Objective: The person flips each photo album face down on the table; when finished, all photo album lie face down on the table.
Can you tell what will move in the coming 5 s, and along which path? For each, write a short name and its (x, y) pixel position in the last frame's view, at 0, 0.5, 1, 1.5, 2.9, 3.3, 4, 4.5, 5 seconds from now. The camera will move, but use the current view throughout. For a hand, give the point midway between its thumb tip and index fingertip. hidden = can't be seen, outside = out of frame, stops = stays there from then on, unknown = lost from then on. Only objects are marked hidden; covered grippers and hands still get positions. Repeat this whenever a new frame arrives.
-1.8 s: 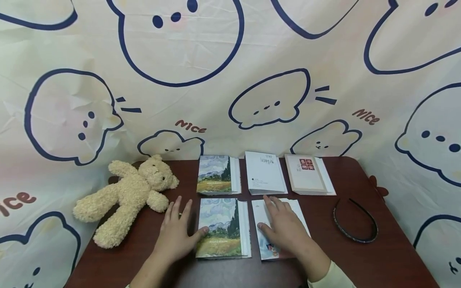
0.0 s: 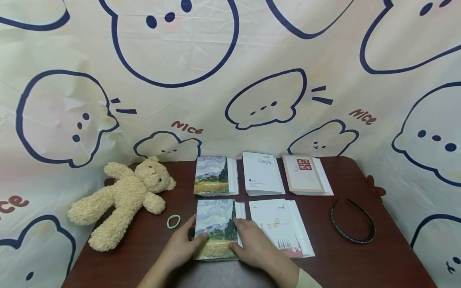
photo album with landscape painting cover: (218, 230) (215, 230) (213, 228) (211, 227) (208, 225) (206, 224) (204, 224) (205, 223) (210, 222)
left hand: (197, 223) (194, 222) (193, 221) (189, 218) (187, 216) (187, 214) (187, 213) (191, 212) (199, 211)
right hand: (227, 230) (223, 232) (222, 232) (218, 232) (211, 231) (209, 231) (206, 232) (207, 230) (211, 223)

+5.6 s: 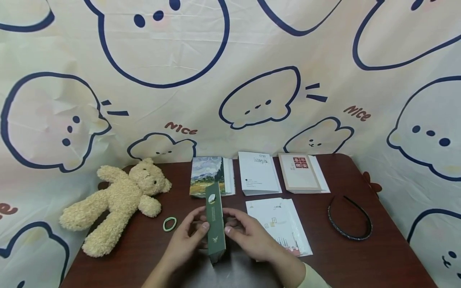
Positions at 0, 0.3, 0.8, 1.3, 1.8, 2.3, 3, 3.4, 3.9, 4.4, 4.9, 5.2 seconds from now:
photo album with landscape painting cover: (215, 224) (219, 224) (225, 224) (228, 225) (228, 226) (225, 226) (217, 228) (214, 228) (212, 229) stops
left hand: (204, 214) (207, 214) (214, 219) (218, 222) (219, 225) (217, 226) (210, 229) (207, 231) (206, 233) (206, 233) (211, 228) (216, 227)
right hand: (218, 219) (221, 217) (229, 215) (237, 214) (239, 215) (238, 216) (229, 221) (227, 224) (226, 228) (228, 231) (233, 228) (237, 226)

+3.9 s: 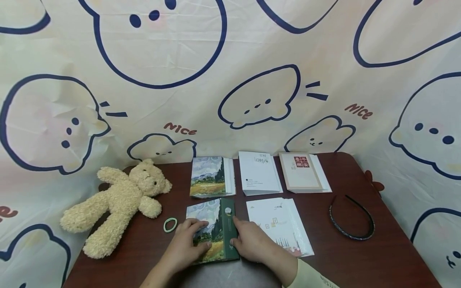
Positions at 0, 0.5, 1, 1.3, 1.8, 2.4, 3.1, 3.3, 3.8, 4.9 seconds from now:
left hand: (206, 234) (207, 234) (211, 229) (216, 227) (222, 225) (234, 225) (246, 229) (249, 231) (253, 233) (249, 230)
right hand: (227, 229) (228, 231) (233, 228) (238, 227) (247, 226) (262, 224) (282, 223) (285, 223) (286, 225) (281, 226)

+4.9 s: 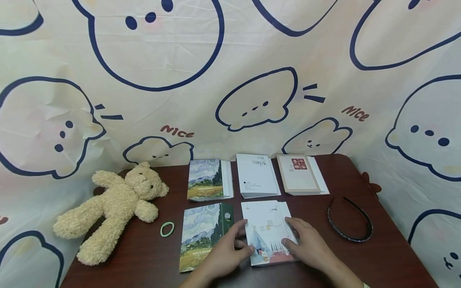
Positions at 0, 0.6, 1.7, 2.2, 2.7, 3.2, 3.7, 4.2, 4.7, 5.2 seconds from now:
white photo album with tent illustration and blue spine: (271, 233) (265, 231) (257, 229) (255, 228) (252, 227) (250, 227) (249, 225) (249, 225) (253, 224) (258, 225)
left hand: (247, 233) (240, 229) (233, 225) (234, 225) (235, 224) (236, 221) (237, 219) (239, 219) (242, 219) (246, 221)
right hand: (279, 229) (273, 230) (263, 230) (261, 229) (257, 228) (254, 227) (251, 228) (249, 227) (252, 224) (258, 220)

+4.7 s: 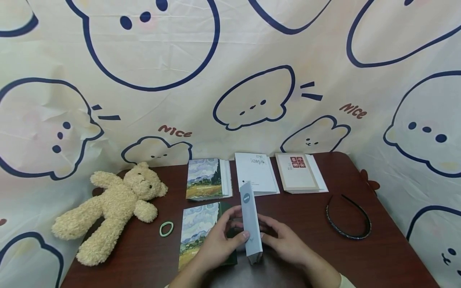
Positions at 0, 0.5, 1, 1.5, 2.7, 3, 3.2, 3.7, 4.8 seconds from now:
white photo album with tent illustration and blue spine: (251, 223) (256, 223) (260, 223) (266, 224) (277, 228) (275, 229) (274, 230) (268, 231) (265, 231)
left hand: (240, 217) (245, 220) (249, 224) (255, 231) (259, 240) (258, 240) (258, 239) (252, 237) (246, 233)
right hand: (251, 223) (256, 219) (264, 214) (272, 213) (290, 219) (288, 223) (288, 225) (282, 229) (273, 223)

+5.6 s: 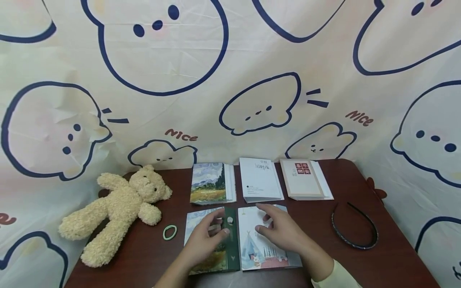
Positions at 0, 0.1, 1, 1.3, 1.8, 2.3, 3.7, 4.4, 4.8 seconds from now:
photo album with landscape painting cover: (212, 183) (212, 183) (212, 183) (212, 183) (212, 183) (211, 184) (200, 183) (197, 180) (200, 177)
left hand: (222, 218) (219, 217) (197, 202) (192, 199) (188, 196) (189, 195) (176, 192) (176, 187) (181, 184)
right hand: (250, 216) (246, 215) (218, 202) (213, 199) (210, 196) (210, 197) (203, 197) (201, 193) (200, 193)

